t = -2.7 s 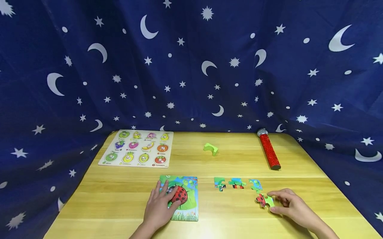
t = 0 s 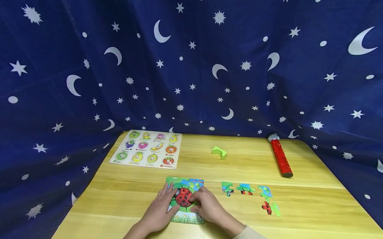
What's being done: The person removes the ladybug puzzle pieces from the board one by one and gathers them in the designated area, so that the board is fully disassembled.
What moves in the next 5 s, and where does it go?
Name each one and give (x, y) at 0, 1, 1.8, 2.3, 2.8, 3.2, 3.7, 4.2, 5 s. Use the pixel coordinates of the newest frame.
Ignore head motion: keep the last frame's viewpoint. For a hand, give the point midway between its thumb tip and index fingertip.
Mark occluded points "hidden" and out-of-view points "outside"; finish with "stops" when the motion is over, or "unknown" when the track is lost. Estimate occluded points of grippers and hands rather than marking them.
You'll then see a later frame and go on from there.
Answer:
red black-spotted puzzle piece: (184, 197) (184, 197) (184, 198) (184, 199) (184, 199) (226, 190) (257, 207) (254, 207) (253, 208)
right hand: (193, 211) (193, 210) (192, 209) (192, 210) (194, 208) (238, 201) (269, 216) (267, 216) (259, 215)

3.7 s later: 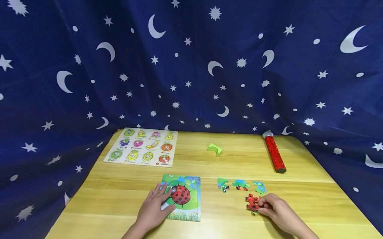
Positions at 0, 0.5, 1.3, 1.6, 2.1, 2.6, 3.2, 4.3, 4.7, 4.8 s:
right hand: (264, 211) (263, 211) (255, 210) (255, 209) (255, 207) (255, 207) (235, 214) (178, 206) stops

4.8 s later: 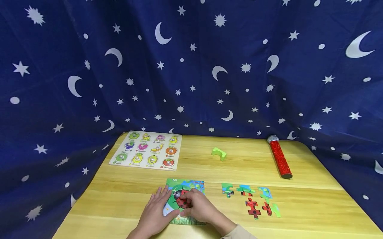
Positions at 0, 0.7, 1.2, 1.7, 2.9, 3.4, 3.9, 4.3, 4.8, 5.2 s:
right hand: (183, 210) (183, 211) (183, 211) (183, 210) (182, 206) (183, 204) (184, 204) (181, 205) (177, 202) (177, 201)

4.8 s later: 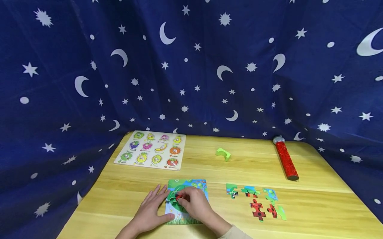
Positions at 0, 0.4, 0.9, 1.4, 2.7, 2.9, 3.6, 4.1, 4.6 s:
green puzzle piece with ladybug head: (175, 197) (174, 197) (221, 201) (242, 212) stops
right hand: (181, 202) (181, 201) (229, 204) (252, 217) (249, 217) (246, 218) (246, 218) (244, 217) (204, 216)

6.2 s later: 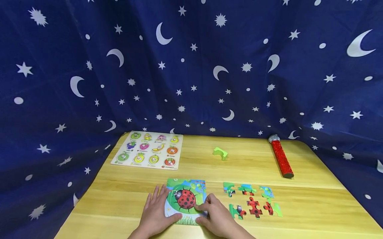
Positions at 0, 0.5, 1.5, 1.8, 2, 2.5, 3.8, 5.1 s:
light green and white puzzle piece: (197, 214) (197, 214) (199, 211) (199, 211) (199, 211) (202, 208) (284, 233) (281, 230)
right hand: (198, 217) (200, 215) (203, 218) (203, 219) (203, 219) (210, 216) outside (292, 236)

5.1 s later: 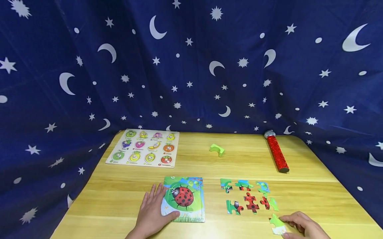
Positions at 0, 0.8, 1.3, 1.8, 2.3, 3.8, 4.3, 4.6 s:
right hand: (288, 230) (283, 224) (202, 218) (188, 218) (187, 216) (187, 217) (188, 215) (189, 215)

